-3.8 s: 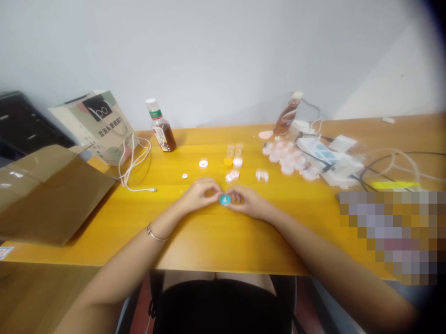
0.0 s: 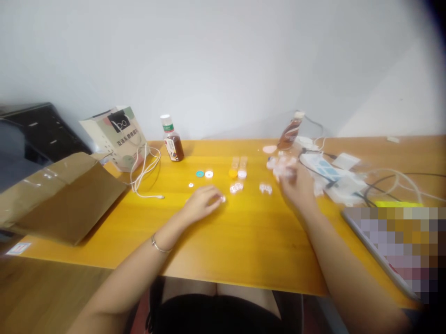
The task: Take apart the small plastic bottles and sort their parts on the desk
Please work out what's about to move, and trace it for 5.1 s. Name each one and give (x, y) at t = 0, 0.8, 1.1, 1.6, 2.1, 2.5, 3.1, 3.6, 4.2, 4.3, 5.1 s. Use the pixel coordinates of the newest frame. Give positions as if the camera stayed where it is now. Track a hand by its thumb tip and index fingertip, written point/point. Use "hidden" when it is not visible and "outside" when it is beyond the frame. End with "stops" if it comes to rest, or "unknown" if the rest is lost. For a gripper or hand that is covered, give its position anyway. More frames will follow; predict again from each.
small white plastic plug: (223, 199) (186, 185) stops
white cylindrical bottle body: (282, 174) (239, 206) (237, 207) (229, 209) (229, 207) (232, 214) (230, 211) stops
clear plastic bottle cover: hidden (239, 203) (238, 205) (229, 207) (228, 205) (234, 209) (231, 206) stops
left hand: (222, 199)/(223, 199) (185, 184)/(185, 182) (187, 183)/(186, 181) (216, 203)/(216, 196) (232, 217)/(223, 212) (232, 222)/(229, 220) (228, 218)/(225, 210) (230, 211)/(235, 199) (228, 210)/(234, 200) (228, 210)/(233, 194) (228, 209)/(233, 201)
right hand: (281, 174)/(285, 167) (239, 208)/(237, 198) (236, 211)/(238, 203) (225, 214)/(232, 206) (225, 212)/(237, 209) (227, 211)/(238, 215) (228, 216)/(229, 213) stops

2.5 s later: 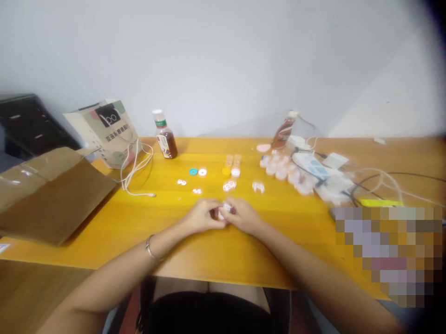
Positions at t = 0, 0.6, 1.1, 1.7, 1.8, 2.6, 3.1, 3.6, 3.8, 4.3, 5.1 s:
clear plastic bottle cover: (225, 208) (222, 204) (219, 205) (218, 205) (219, 205) (219, 204) (214, 197) (217, 159) (224, 160) stops
left hand: (223, 221)/(221, 219) (220, 217)/(217, 208) (222, 210)/(227, 197) (220, 208)/(226, 198) (220, 209)/(225, 192) (219, 207)/(225, 199) (214, 199)/(216, 192) (215, 160)/(218, 153) (224, 160)/(226, 153) (226, 161)/(227, 155) (224, 202)/(224, 201)
right hand: (219, 209)/(230, 214) (219, 214)/(221, 212) (218, 215)/(221, 212) (216, 218)/(222, 211) (216, 217)/(224, 211) (216, 216)/(223, 210) (217, 216)/(222, 211) (217, 214)/(221, 209) (219, 215)/(222, 209) (218, 216)/(220, 210) (221, 203)/(217, 206)

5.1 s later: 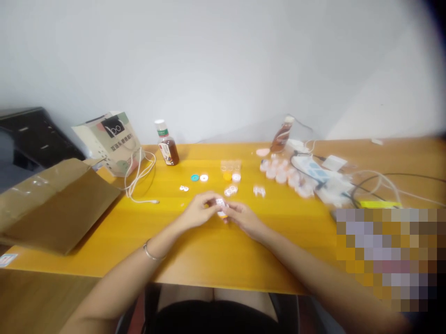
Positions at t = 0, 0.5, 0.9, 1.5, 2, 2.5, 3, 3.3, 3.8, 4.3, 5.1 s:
white plastic collar ring: (221, 203) (209, 191) (217, 198) (221, 200) (218, 197) (219, 202) (222, 205) (223, 204) (222, 205) (223, 201) (242, 182)
small white plastic ring: hidden hidden hidden hidden hidden hidden hidden hidden hidden (219, 202) (212, 195)
left hand: (225, 207)/(226, 206) (214, 194)/(214, 187) (222, 207)/(219, 200) (220, 205)/(223, 198) (218, 203)/(221, 195) (217, 208)/(223, 199) (217, 210)/(224, 202) (217, 209)/(224, 202) (219, 210)/(225, 202) (219, 207)/(222, 198) (210, 202)/(213, 192)
right hand: (223, 208)/(218, 211) (215, 224)/(217, 214) (222, 209)/(222, 202) (223, 202)/(222, 202) (222, 199)/(223, 200) (221, 202)/(220, 202) (222, 204)/(216, 204) (222, 203)/(216, 204) (222, 204)/(217, 205) (224, 198)/(221, 202) (243, 181)/(244, 183)

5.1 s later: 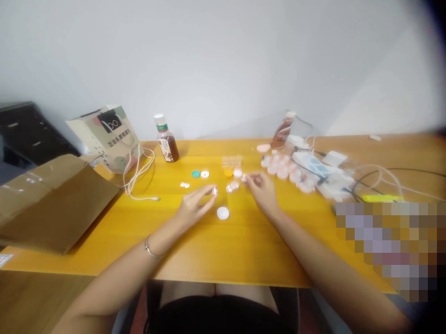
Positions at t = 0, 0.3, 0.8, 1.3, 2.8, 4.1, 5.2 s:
white plastic collar ring: (245, 178) (235, 186) (236, 191) hidden hidden hidden hidden
small white plastic ring: (215, 191) (217, 193) (219, 195) (222, 199) (223, 202) (221, 201) (231, 188)
small white pump core: (215, 192) (217, 194) (219, 196) (222, 200) (222, 202) (219, 201) (220, 197)
left hand: (213, 199)/(216, 188) (216, 200)/(219, 190) (217, 202)/(221, 192) (220, 205)/(225, 194) (220, 202)/(222, 206) (220, 200)/(224, 205) (220, 197)/(221, 204)
right hand: (246, 177)/(247, 179) (236, 185)/(236, 188) (238, 190)/(237, 190) (230, 192)/(229, 192) (224, 202)/(225, 204) (223, 198)/(223, 197) (232, 185)/(232, 185)

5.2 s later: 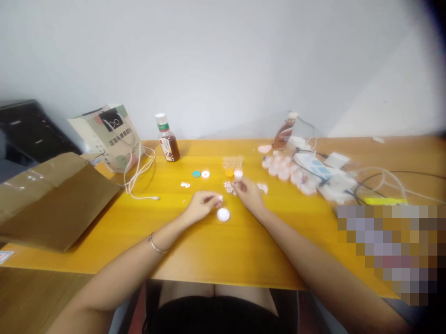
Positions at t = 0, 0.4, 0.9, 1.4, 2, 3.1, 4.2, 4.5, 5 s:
white cylindrical bottle body: (223, 214) (223, 214) (223, 214) (223, 214) (224, 214) (248, 173) stops
small white pump core: (220, 198) (222, 197) (223, 199) (275, 187) hidden hidden (270, 191) stops
small white plastic insert: hidden hidden hidden hidden hidden (223, 216) (224, 214) (226, 211) (213, 202)
left hand: (221, 197)/(222, 204) (223, 198)/(222, 204) (223, 200)/(225, 203) (222, 202)/(224, 204) (225, 223)/(225, 211) (225, 222)/(225, 211) (225, 219)/(228, 212) (227, 212)/(228, 211) (229, 213)/(227, 213)
right hand: (233, 185)/(233, 186) (233, 185)/(232, 186) (223, 202)/(220, 201) (278, 182)/(274, 183) (251, 183)/(256, 183) (249, 177)/(253, 180) (230, 218)/(227, 211) (232, 216)/(229, 210) (234, 217)/(229, 212)

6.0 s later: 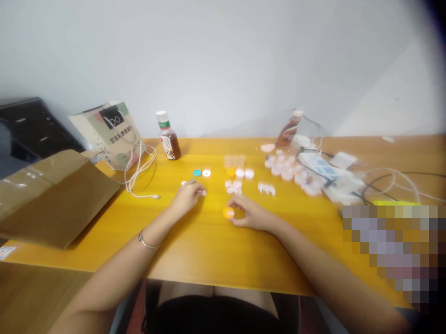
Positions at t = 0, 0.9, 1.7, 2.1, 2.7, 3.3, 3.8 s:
small white plastic insert: (231, 213) (230, 213) hidden hidden (203, 193) hidden hidden
left hand: (202, 191)/(204, 192) (229, 214)/(231, 213) (231, 211)/(229, 210) (232, 210)/(228, 211) (202, 190)/(200, 191) (225, 210)/(224, 208) (226, 210)/(224, 209)

